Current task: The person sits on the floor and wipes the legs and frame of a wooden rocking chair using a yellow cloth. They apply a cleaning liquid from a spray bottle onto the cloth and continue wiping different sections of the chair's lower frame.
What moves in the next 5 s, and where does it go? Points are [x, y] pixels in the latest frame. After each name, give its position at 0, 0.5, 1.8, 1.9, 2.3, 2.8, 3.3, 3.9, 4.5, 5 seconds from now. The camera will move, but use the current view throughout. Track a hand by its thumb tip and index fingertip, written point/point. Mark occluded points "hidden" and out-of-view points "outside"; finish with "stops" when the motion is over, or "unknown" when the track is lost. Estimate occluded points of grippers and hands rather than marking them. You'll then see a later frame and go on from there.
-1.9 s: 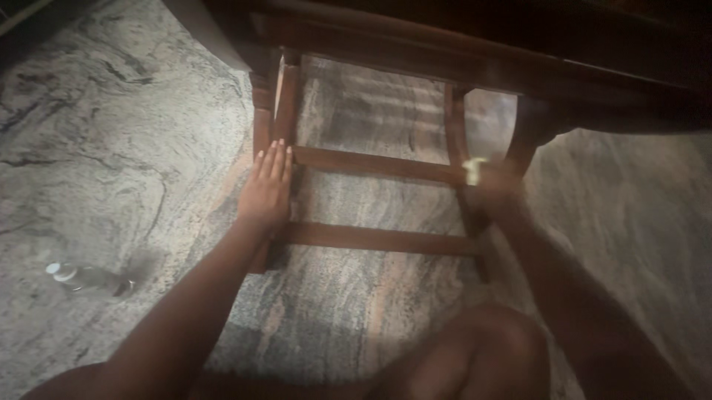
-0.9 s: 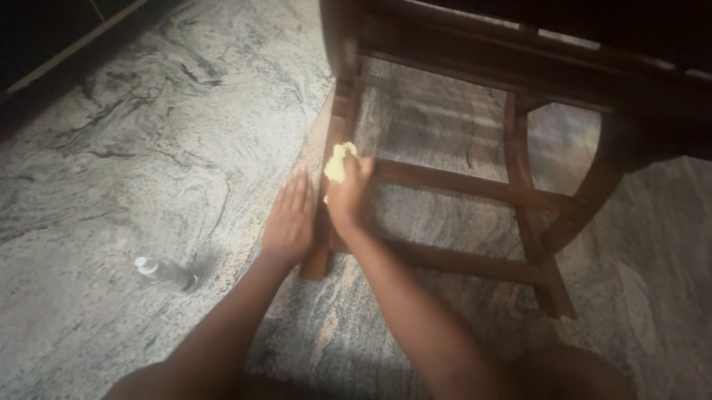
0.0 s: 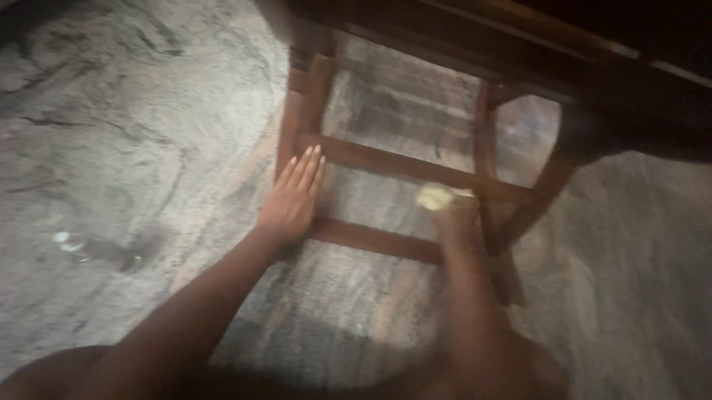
yellow cloth: [438, 198] [494, 146] [507, 207] [505, 207] [538, 199] [411, 184] [526, 173] [484, 185] [513, 181] [296, 146]
left hand: [307, 194]/[318, 156] [315, 181]/[317, 144] [305, 181]/[313, 147] [307, 175]/[312, 149] [308, 158]/[311, 142] [306, 156]/[310, 137] [306, 158]/[311, 137] [310, 164]/[310, 135] [310, 177]/[311, 138] [277, 211]/[248, 166]
right hand: [447, 180]/[448, 161] [479, 164]/[495, 147] [510, 209]/[504, 197] [510, 219]/[509, 203] [538, 208]/[553, 198] [418, 188]/[420, 180] [528, 183]/[543, 170] [503, 178]/[496, 179] [493, 178]/[498, 179] [313, 153]/[306, 126]

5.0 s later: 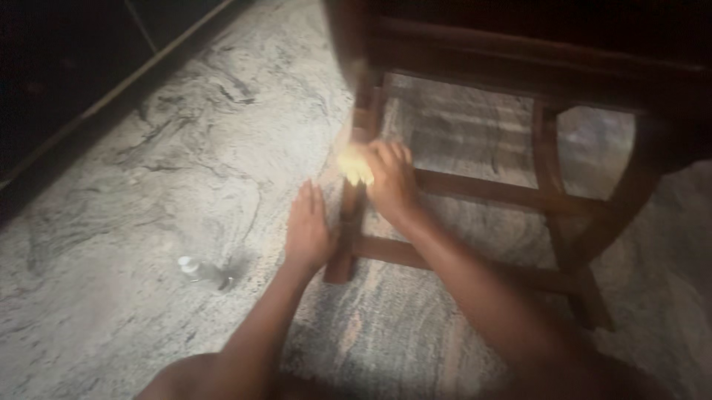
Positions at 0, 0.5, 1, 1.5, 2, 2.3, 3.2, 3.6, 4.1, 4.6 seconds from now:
yellow cloth: [355, 166] [361, 163] [454, 182] [362, 168] [366, 224] [383, 221] [424, 264] [434, 251] [436, 243] [462, 196]
left hand: [338, 223]/[315, 184] [352, 215]/[326, 176] [355, 213]/[330, 172] [352, 215]/[335, 189] [335, 204]/[333, 196] [324, 204]/[325, 199] [333, 215]/[334, 221] [396, 262]/[391, 238] [388, 276]/[397, 267] [400, 260]/[388, 217]
right hand: [369, 171]/[363, 148] [372, 174]/[358, 158] [453, 192]/[455, 178] [378, 172]/[368, 152] [378, 231]/[369, 213] [392, 223]/[393, 211] [428, 277]/[428, 255] [444, 267]/[440, 241] [443, 263]/[443, 239] [472, 210]/[461, 184]

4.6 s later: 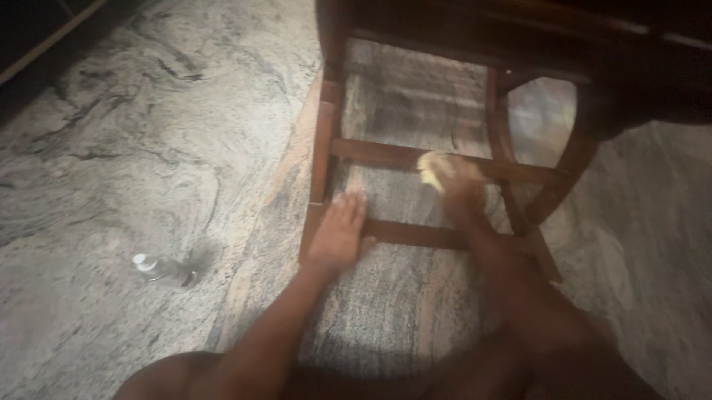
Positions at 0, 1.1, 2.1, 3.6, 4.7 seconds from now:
yellow cloth: [434, 169] [481, 177] [468, 176] [412, 179] [341, 163]
left hand: [378, 236]/[363, 194] [345, 193]/[333, 155] [342, 190]/[331, 150] [342, 191]/[334, 154] [336, 193]/[336, 158]
right hand: [443, 183]/[433, 157] [460, 184]/[467, 177] [468, 191]/[473, 167] [423, 193]/[414, 170] [351, 168]/[340, 142]

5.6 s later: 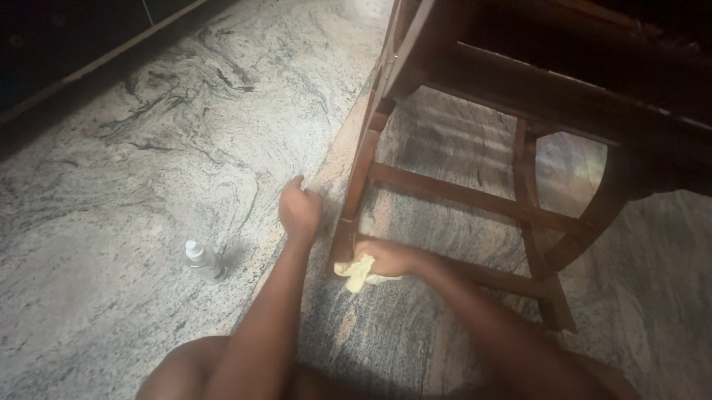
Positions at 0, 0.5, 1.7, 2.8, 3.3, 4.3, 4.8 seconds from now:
yellow cloth: [358, 271] [346, 241] [447, 186] hidden hidden [371, 33] [439, 147]
wooden rocking chair: [506, 117] [506, 117] [506, 117] [565, 58] [568, 60] [426, 78] [427, 73]
left hand: [306, 190]/[299, 177] [320, 204]/[315, 193] [369, 194]/[371, 177] outside outside [345, 136]/[323, 117] [299, 77]/[282, 87]
right hand: [365, 268]/[360, 264] [357, 254]/[340, 240] [451, 185]/[464, 173] unknown

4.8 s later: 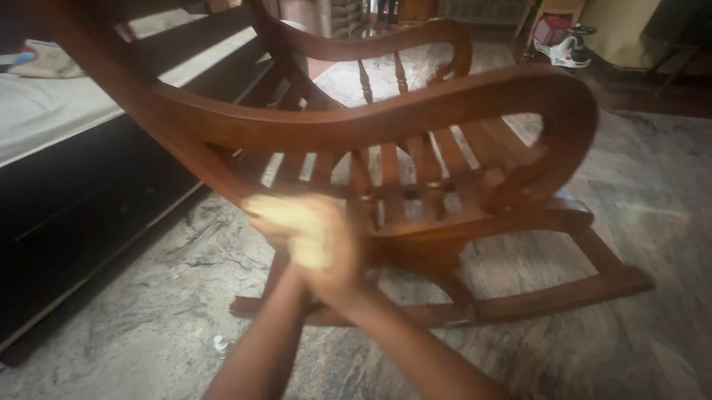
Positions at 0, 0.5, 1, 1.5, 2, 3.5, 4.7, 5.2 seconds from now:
yellow cloth: [298, 226] [571, 234] [539, 302] [477, 345] [539, 250] [488, 239] [389, 327] [408, 291]
small clear spray bottle: [221, 348] [221, 348] [221, 348] [221, 348] [221, 348] [221, 348] [146, 383] [297, 345]
wooden rocking chair: [356, 172] [345, 169] [357, 164] [377, 162] [375, 157] [359, 144] [302, 162] [302, 162]
left hand: [258, 199]/[258, 206] [219, 183]/[229, 194] [204, 132]/[211, 147] [318, 291]/[307, 281] outside/[463, 376] [293, 357]/[303, 314] [135, 360]/[135, 356] [309, 310]/[308, 325]
right hand: [290, 228]/[299, 199] [570, 246]/[593, 234] [543, 318]/[556, 304] [475, 340]/[496, 327] [539, 268]/[557, 249] [491, 259]/[507, 253] [384, 344]/[388, 346] [405, 308]/[405, 308]

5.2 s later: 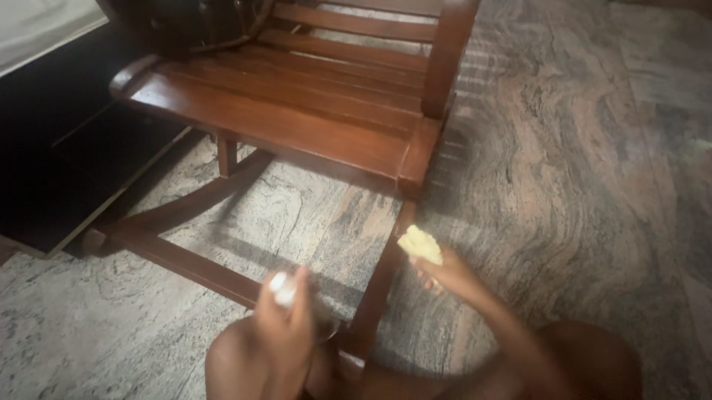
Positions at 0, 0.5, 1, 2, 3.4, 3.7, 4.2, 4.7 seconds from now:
yellow cloth: [421, 244] [448, 258] [475, 247] [444, 135] [453, 204] [455, 217] [386, 286] [407, 317]
small clear spray bottle: [298, 302] [339, 221] [330, 233] [330, 233] [330, 233] [330, 233] [294, 205] [345, 275]
wooden rocking chair: [295, 106] [295, 106] [295, 106] [306, 108] [383, 125] stops
left hand: [304, 276]/[304, 290] [351, 213]/[343, 219] [349, 235]/[311, 210] [233, 264]/[167, 268] [275, 190]/[259, 174] [316, 233]/[297, 224] [299, 209]/[284, 203] [346, 275]/[320, 238]
right hand: [415, 262]/[417, 260] [441, 273]/[448, 265] [462, 259]/[465, 256] [446, 123]/[424, 120] [464, 197]/[474, 195] [454, 211]/[462, 204] [392, 294]/[396, 284] [369, 306]/[378, 251]

